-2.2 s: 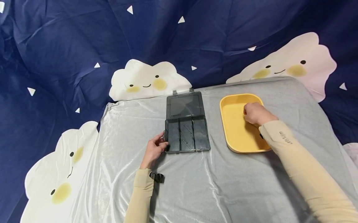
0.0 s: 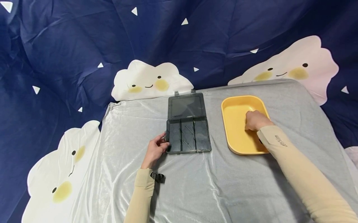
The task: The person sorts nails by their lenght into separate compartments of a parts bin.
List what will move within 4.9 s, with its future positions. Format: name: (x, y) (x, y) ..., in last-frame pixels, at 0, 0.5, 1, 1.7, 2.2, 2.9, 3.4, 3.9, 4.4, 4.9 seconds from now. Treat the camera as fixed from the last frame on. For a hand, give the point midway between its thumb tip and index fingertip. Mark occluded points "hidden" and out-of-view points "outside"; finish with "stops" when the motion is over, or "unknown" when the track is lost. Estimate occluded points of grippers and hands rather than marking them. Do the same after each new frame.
short metal nail: hidden hidden hidden (243, 114) (238, 112) (225, 112) (216, 114) (209, 119) (204, 125) (203, 130)
right hand: (253, 126) (253, 122) (252, 119) (247, 116) (242, 114) (230, 111) (221, 114) (213, 119) (208, 125) (207, 129)

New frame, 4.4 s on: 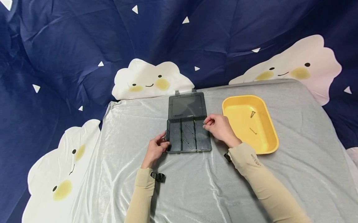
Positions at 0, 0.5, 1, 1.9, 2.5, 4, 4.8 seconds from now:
short metal nail: (205, 125) (204, 129) (203, 132) (200, 122) stops
right hand: (208, 125) (208, 128) (207, 127) (227, 123) (252, 126) (257, 132) (255, 138)

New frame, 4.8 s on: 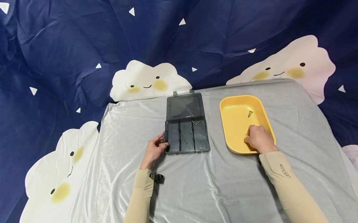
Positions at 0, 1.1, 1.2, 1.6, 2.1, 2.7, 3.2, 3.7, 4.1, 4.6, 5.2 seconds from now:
short metal nail: (247, 135) hidden hidden hidden hidden (250, 122) (243, 119) (228, 120) (217, 123) (206, 129) (202, 136)
right hand: (252, 138) (254, 134) (254, 133) (256, 131) (258, 128) (255, 122) (247, 119) (233, 120) (221, 123) (210, 130) (206, 136)

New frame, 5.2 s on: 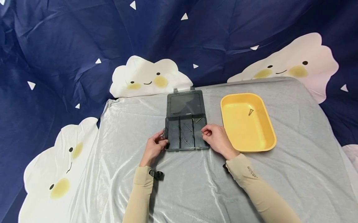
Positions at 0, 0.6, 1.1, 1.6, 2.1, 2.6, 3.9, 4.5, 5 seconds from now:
short metal nail: (203, 134) (201, 139) (196, 129) stops
short metal nail: (249, 112) (249, 112) (249, 112) hidden hidden hidden hidden (242, 122) (241, 124)
right hand: (207, 133) (207, 135) (214, 128) (230, 114) (246, 106) (249, 110) (251, 116) (246, 121) (247, 124)

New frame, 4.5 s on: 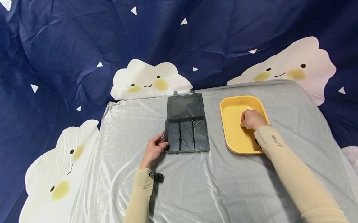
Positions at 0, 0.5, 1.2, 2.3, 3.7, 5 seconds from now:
short metal nail: (242, 124) (240, 126) hidden hidden (234, 113) (215, 120)
right hand: (246, 124) (247, 126) (243, 131) (245, 126) (238, 114) (218, 121)

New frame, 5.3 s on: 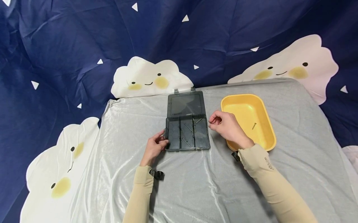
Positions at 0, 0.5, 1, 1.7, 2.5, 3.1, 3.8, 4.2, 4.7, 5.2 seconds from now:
short metal nail: (210, 124) (204, 134) (201, 138) (202, 142) stops
right hand: (214, 124) (209, 135) (207, 138) (220, 127) (252, 120) (256, 122) (255, 122) (253, 126) stops

